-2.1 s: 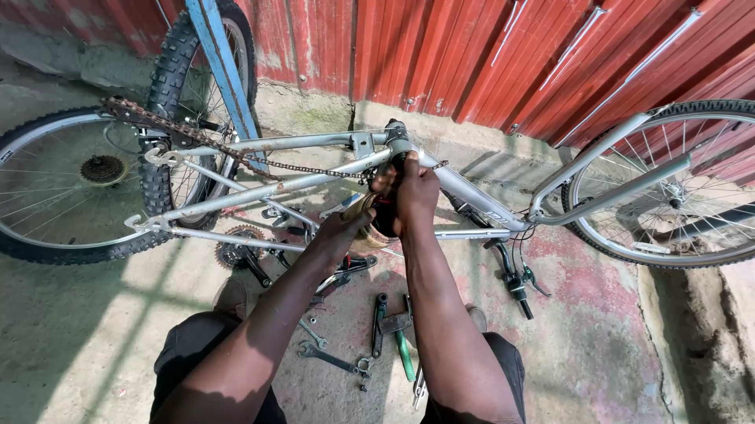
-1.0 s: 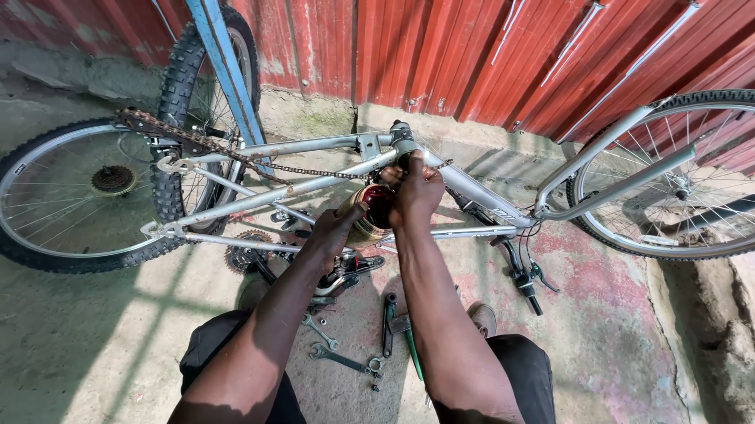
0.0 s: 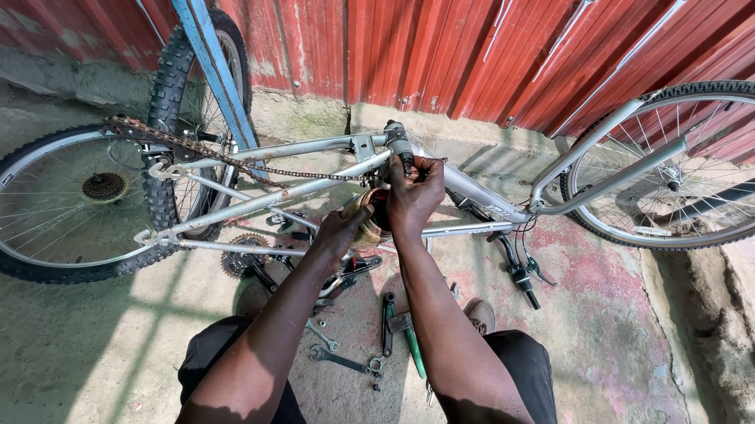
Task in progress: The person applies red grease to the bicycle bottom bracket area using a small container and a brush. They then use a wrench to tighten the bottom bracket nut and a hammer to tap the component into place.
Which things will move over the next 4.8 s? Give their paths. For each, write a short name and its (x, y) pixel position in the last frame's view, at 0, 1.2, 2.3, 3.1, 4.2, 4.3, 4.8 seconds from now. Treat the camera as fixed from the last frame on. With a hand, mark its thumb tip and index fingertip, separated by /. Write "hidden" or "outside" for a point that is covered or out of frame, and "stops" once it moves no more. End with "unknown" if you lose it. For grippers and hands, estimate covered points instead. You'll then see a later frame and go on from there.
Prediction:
right hand: (397, 157)/(414, 162) (394, 162)/(410, 156) (410, 153)/(412, 167) (404, 156)/(414, 166) (419, 159)/(406, 167) (419, 155)/(408, 162) (414, 155)/(420, 166)

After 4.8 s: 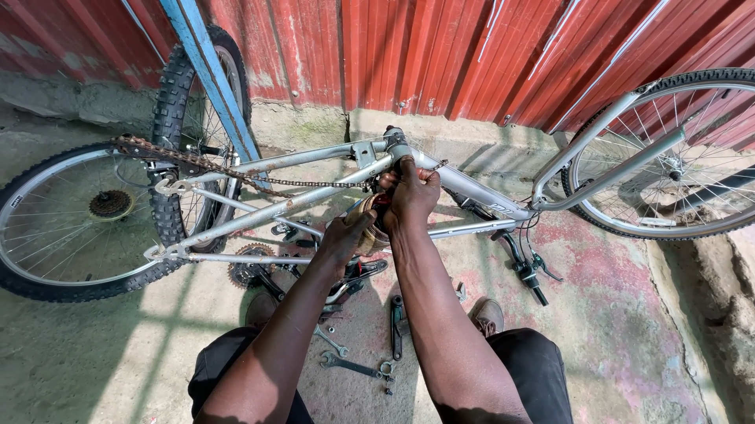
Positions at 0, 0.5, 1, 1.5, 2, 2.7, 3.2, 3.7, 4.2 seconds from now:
left hand: (371, 214)/(359, 226) (374, 213)/(356, 225) (376, 215)/(359, 226) (375, 217)/(364, 228) (376, 219)/(366, 230) (374, 216)/(359, 228) (377, 220)/(364, 231) (368, 213)/(357, 226) (348, 206)/(337, 218)
right hand: (410, 156)/(416, 168) (412, 159)/(410, 167) (404, 158)/(417, 166) (397, 164)/(412, 166) (393, 165)/(413, 161) (407, 158)/(416, 168) (393, 172)/(406, 161) (389, 170)/(416, 165) (386, 175)/(427, 158)

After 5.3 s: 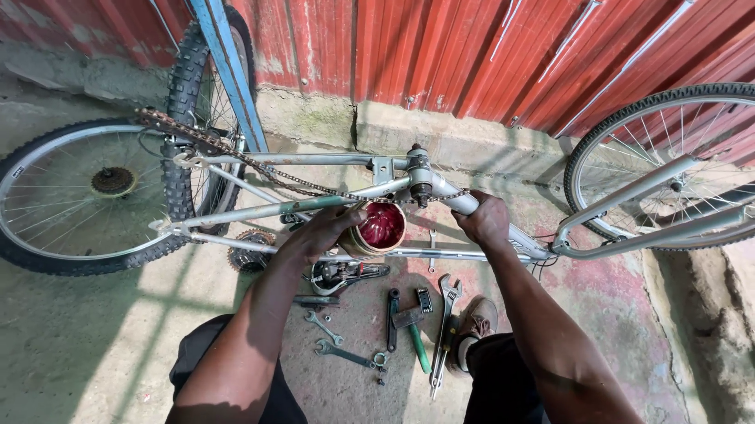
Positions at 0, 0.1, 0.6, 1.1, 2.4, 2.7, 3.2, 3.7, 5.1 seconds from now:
small tub of red grease: (375, 228) (373, 227) (375, 225) (377, 235) (354, 381) stops
silver bicycle frame: (383, 188) (386, 186) (399, 183) (407, 184) (393, 182) stops
black threaded bottom bracket cup: (421, 190) (421, 190) (421, 190) (421, 190) (439, 187) (429, 186) stops
left hand: (367, 211)/(364, 218) (366, 207)/(363, 215) (366, 207)/(369, 211) (366, 214)/(364, 231) (348, 228)/(365, 248) (343, 219)/(356, 232) (336, 212)/(349, 225) (334, 214)/(347, 226) (338, 219)/(350, 229)
right hand: (457, 213)/(466, 196) (461, 214)/(470, 197) (466, 213)/(479, 194) (466, 212)/(487, 195) (429, 176)/(451, 181) (427, 178)/(448, 178) (432, 180)/(452, 185) (451, 179)/(439, 184) (433, 179)/(448, 191)

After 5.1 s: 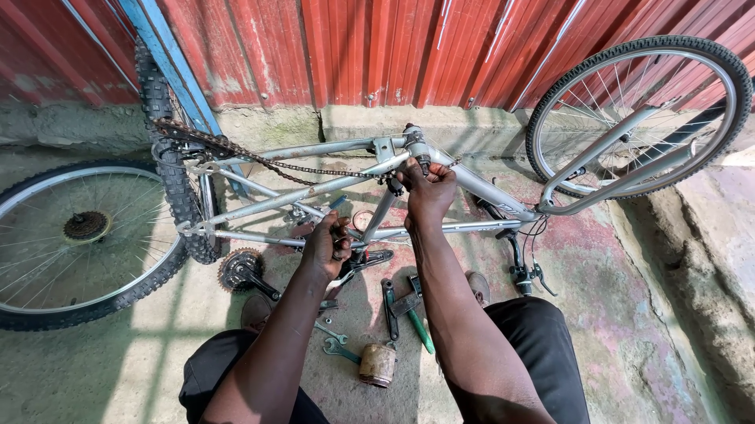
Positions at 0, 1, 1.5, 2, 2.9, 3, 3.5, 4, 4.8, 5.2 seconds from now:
left hand: (332, 213)/(346, 220) (343, 214)/(353, 223) (345, 213)/(355, 223) (346, 215)/(355, 225) stops
right hand: (415, 158)/(430, 167) (409, 155)/(425, 163) (406, 164)/(417, 152) (416, 153)/(423, 166) (413, 151)/(425, 162) (413, 152)/(427, 163) (404, 156)/(420, 153) (423, 152)/(422, 155) (428, 157)/(410, 162) (409, 156)/(417, 165)

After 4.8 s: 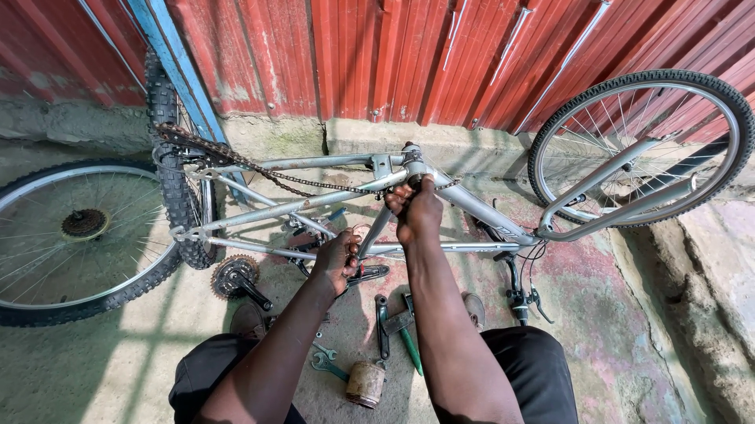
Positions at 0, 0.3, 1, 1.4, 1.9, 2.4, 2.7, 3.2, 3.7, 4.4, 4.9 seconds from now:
right hand: (430, 180)/(411, 184) (411, 178)/(419, 187) (430, 175)/(409, 181) (432, 175)/(411, 182) (414, 173)/(410, 193) (420, 173)/(418, 188) (431, 179)/(411, 188) (430, 179)/(416, 194) (428, 177)/(416, 181) (422, 175)/(414, 193) (407, 181)/(427, 194)

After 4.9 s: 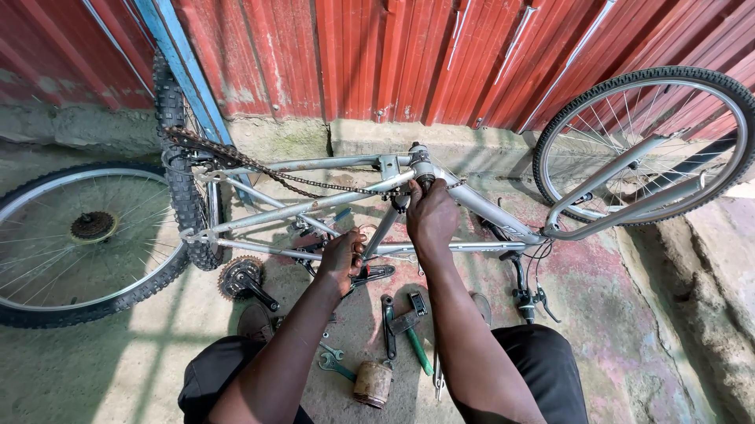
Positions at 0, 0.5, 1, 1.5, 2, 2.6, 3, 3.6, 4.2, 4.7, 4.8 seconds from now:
left hand: (355, 230)/(363, 240) (354, 230)/(362, 240) (356, 231)/(364, 240) (354, 231)/(361, 235) (337, 222)/(353, 232) (330, 207)/(339, 213) (308, 203)/(327, 194) (308, 201)/(329, 195) (289, 228)/(298, 236) (291, 232)/(281, 216) (301, 234)/(284, 208)
right hand: (411, 182)/(431, 195) (434, 169)/(428, 179) (417, 176)/(423, 199) (429, 174)/(415, 193) (437, 172)/(416, 186) (437, 170)/(420, 190) (439, 174)/(417, 184) (438, 185)/(421, 199) (422, 172)/(439, 178) (426, 181)/(445, 179) (424, 179)/(442, 180)

